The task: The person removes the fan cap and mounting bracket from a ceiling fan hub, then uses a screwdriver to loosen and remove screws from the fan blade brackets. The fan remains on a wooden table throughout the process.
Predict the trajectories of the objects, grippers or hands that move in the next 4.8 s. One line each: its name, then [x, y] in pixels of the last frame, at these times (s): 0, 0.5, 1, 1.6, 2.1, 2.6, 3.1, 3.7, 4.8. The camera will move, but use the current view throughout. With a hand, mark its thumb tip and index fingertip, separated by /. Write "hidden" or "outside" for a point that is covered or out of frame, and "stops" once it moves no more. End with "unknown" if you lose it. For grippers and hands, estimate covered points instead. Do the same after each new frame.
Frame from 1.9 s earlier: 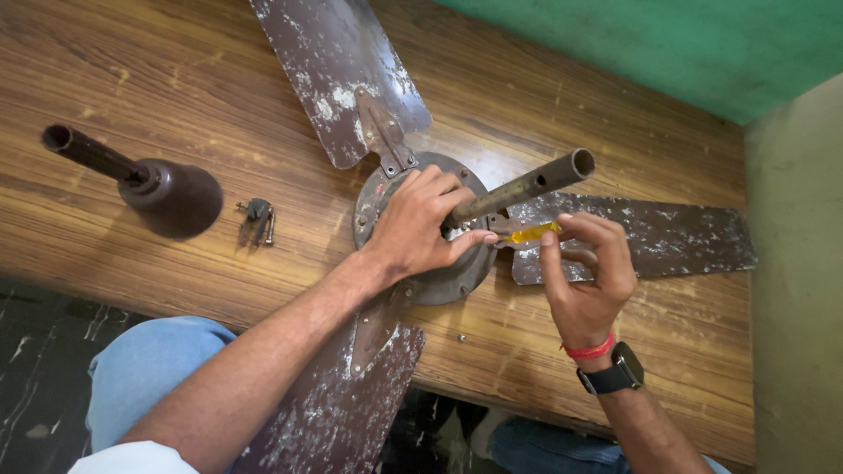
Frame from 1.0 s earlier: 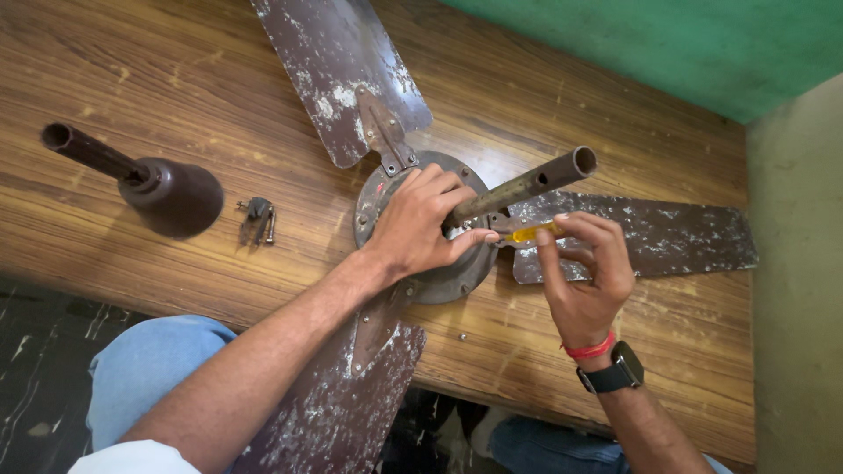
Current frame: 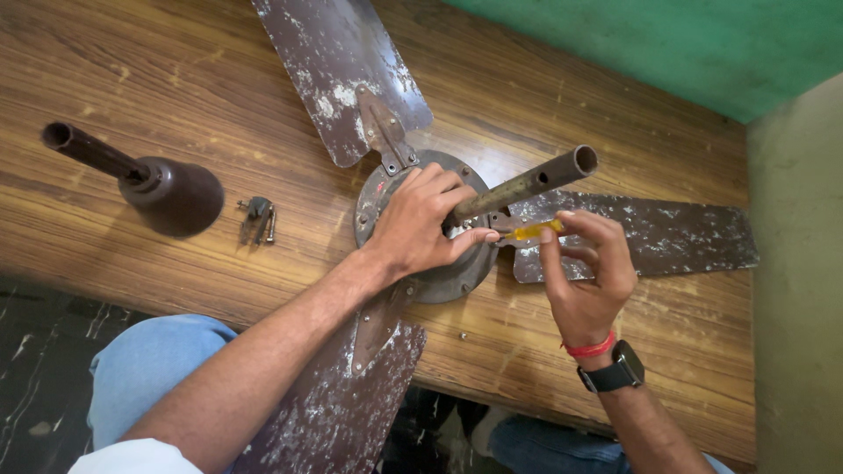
small metal screw: [499, 240] [500, 239] [500, 238] [500, 237] [500, 239] [500, 239] [500, 240] [475, 330] [473, 332]
right hand: [545, 231]/[562, 215] [543, 232]/[559, 216] [540, 231]/[559, 213] [542, 235]/[555, 217] [558, 229]/[571, 208] [526, 237]/[521, 227] [500, 249]/[500, 229] [479, 338]/[473, 329] [470, 349]/[467, 332]

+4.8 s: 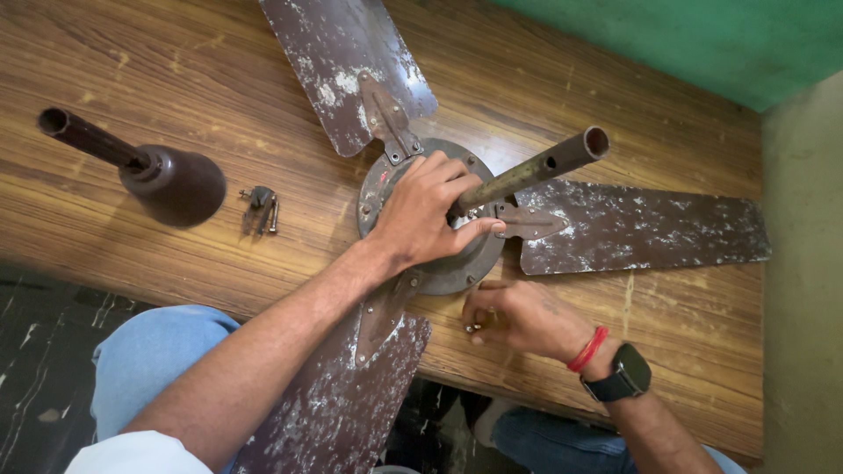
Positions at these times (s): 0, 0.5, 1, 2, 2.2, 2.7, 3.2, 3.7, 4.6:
yellow-handled screwdriver: hidden hidden hidden [539, 225] [536, 217] [558, 243] [549, 265] [563, 297] [553, 334]
worn brown fan blade: [643, 228] [643, 228] [643, 228] [643, 228] [650, 221] [660, 221] stops
small metal screw: [469, 328] [475, 319] [480, 310] stops
small metal screw: [477, 327] [481, 317] stops
left hand: [499, 232]/[475, 194] [499, 232]/[477, 193] [499, 231]/[478, 192] [499, 233]/[476, 193] [500, 231]/[480, 192] [498, 231]/[477, 194] [500, 232]/[475, 194] [490, 228]/[470, 184] [470, 218]/[451, 162]
right hand: [473, 343]/[470, 326] [477, 333]/[470, 324] [480, 323]/[479, 312] [517, 276]/[533, 259] [530, 263]/[542, 250] [532, 255]/[539, 245] [522, 268]/[522, 257] [532, 298]/[533, 281] [546, 322]/[539, 272]

